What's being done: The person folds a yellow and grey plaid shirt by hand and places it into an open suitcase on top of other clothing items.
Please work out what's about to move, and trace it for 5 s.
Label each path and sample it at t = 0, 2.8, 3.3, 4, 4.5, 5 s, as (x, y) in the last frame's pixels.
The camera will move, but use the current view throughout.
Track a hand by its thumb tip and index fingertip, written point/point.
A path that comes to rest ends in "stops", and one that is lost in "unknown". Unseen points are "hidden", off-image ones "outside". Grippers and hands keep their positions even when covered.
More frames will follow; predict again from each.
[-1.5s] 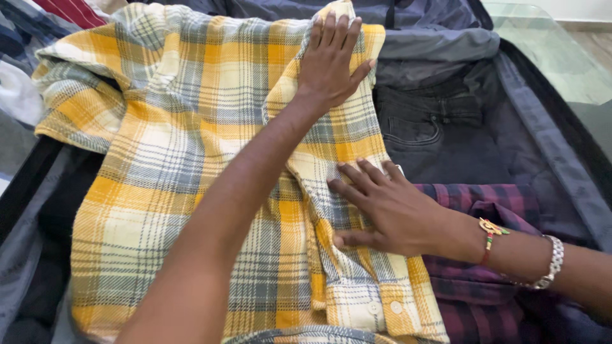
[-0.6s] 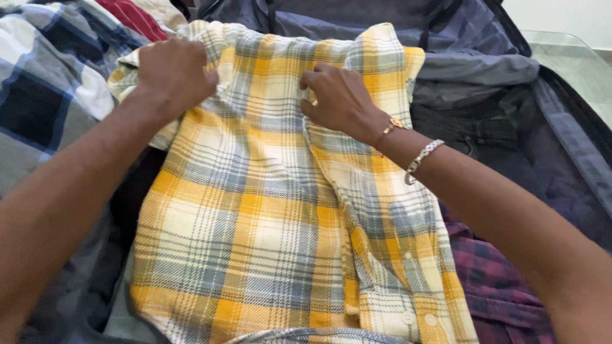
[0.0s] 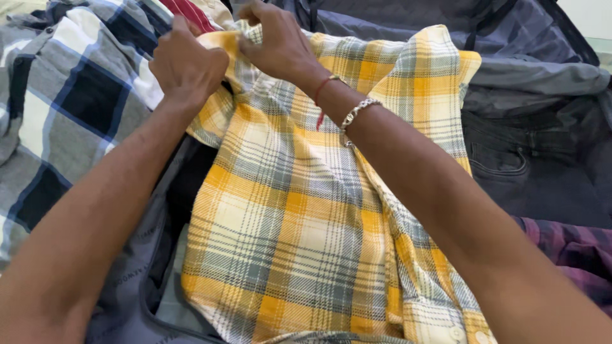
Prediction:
yellow and grey plaid shirt: (316, 186) (381, 182) (390, 191) (398, 192) (399, 194) (394, 192)
left hand: (214, 50)/(191, 35) (373, 217)/(375, 165) (375, 257)/(375, 182) (387, 279)/(401, 238) (391, 324)/(391, 292) outside/(377, 343)
right hand: (239, 39)/(244, 13) outside (517, 39)/(507, 44) (424, 183)/(420, 153) (420, 302)/(406, 274) outside

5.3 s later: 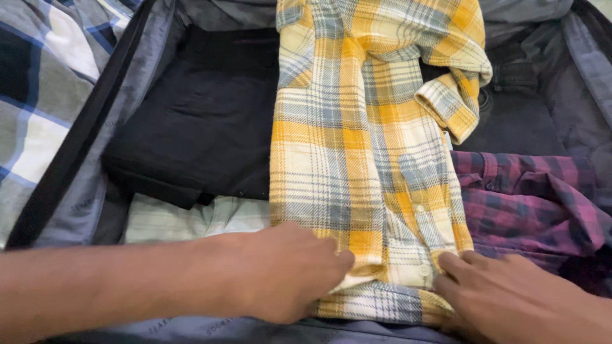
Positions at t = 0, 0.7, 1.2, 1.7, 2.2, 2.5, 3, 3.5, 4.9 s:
yellow and grey plaid shirt: (366, 139) (368, 142) (369, 142) (371, 145) (370, 142) (373, 138) (377, 126) (365, 128) (365, 121)
left hand: (307, 306)/(328, 272) (279, 306)/(296, 294) (276, 319)/(335, 329) (327, 254)/(340, 238) (315, 148)/(311, 124) (288, 39)/(282, 31) outside outside outside
right hand: (446, 322)/(449, 292) outside (417, 285)/(394, 261) (398, 286)/(380, 261) (343, 192)/(332, 152) (307, 118)/(302, 83) (289, 91)/(288, 84) (303, 84)/(296, 80) (268, 146)/(265, 105)

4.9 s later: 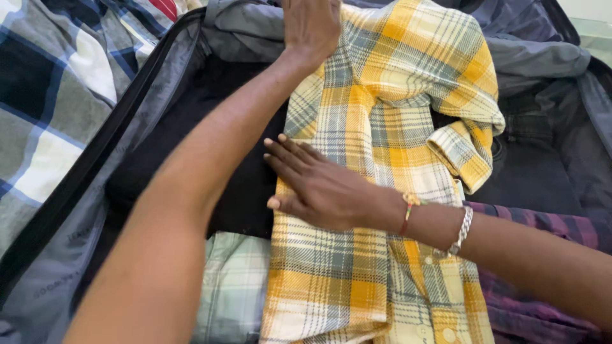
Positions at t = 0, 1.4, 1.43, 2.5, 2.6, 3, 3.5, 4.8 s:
yellow and grey plaid shirt: (375, 172) (377, 187) (376, 186) (384, 180) (383, 180) (383, 177) (375, 181) (358, 190)
left hand: outside/(327, 3) (348, 131)/(323, 99) (350, 124)/(325, 96) (366, 103)/(358, 47) (367, 103)/(358, 47) (367, 104)/(359, 49) (361, 107)/(351, 52) (352, 49)/(355, 52)
right hand: (271, 202)/(271, 153) (430, 86)/(443, 62) (437, 80)/(450, 57) (531, 51)/(530, 40) (510, 74)/(510, 58) (550, 71)/(556, 51) (581, 94)/(591, 75) (352, 256)/(333, 165)

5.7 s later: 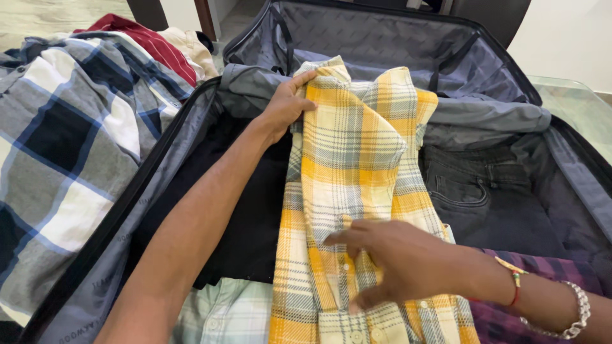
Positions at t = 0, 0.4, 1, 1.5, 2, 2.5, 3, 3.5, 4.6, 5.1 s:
yellow and grey plaid shirt: (359, 210) (364, 211) (363, 209) (363, 208) (366, 205) stops
left hand: (317, 106)/(317, 74) (335, 85)/(323, 60) (321, 62)/(321, 57) (319, 51)/(331, 50) (301, 44)/(300, 36) (306, 50)/(300, 43) (305, 52)/(302, 40) (305, 52)/(310, 37) (316, 68)/(336, 54) unknown
right hand: (354, 310)/(325, 238) (323, 309)/(309, 279) (385, 152)/(393, 138) (398, 135)/(398, 140) (406, 135)/(400, 116) (400, 134)/(419, 118) (298, 162)/(325, 162) (292, 146)/(300, 152) (362, 119)/(372, 102) (376, 111)/(384, 101)

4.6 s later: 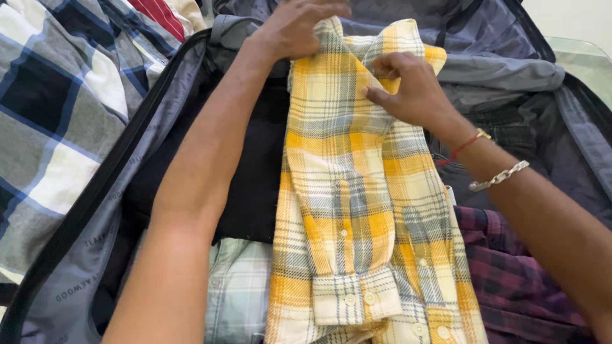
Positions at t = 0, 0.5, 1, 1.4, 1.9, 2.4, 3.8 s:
right hand: (362, 89)/(374, 71) (378, 82)/(386, 71) (373, 80)/(388, 63) (300, 113)/(327, 119) (304, 123)/(321, 129) (346, 73)/(359, 57) (330, 9)/(345, 12)

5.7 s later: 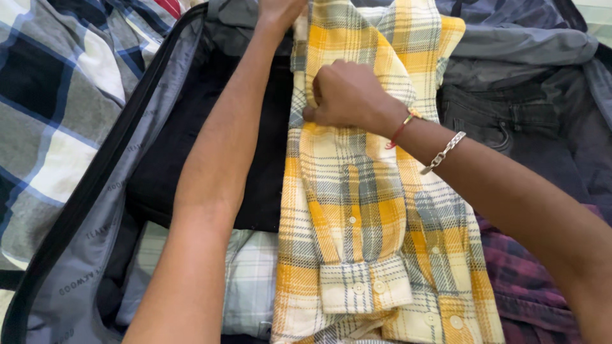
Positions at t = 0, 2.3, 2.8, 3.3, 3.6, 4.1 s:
yellow and grey plaid shirt: (375, 167) (372, 165) (366, 174) (368, 185) (370, 188) (371, 196)
left hand: outside/(301, 1) (348, 18)/(339, 9) (348, 34)/(334, 10) (308, 242)/(345, 202) (262, 283)/(357, 258) (305, 262)/(344, 253)
right hand: (305, 110)/(331, 104) (366, 214)/(356, 170) (414, 255)/(387, 213) (483, 318)/(390, 281) outside/(390, 306) (476, 305)/(421, 261)

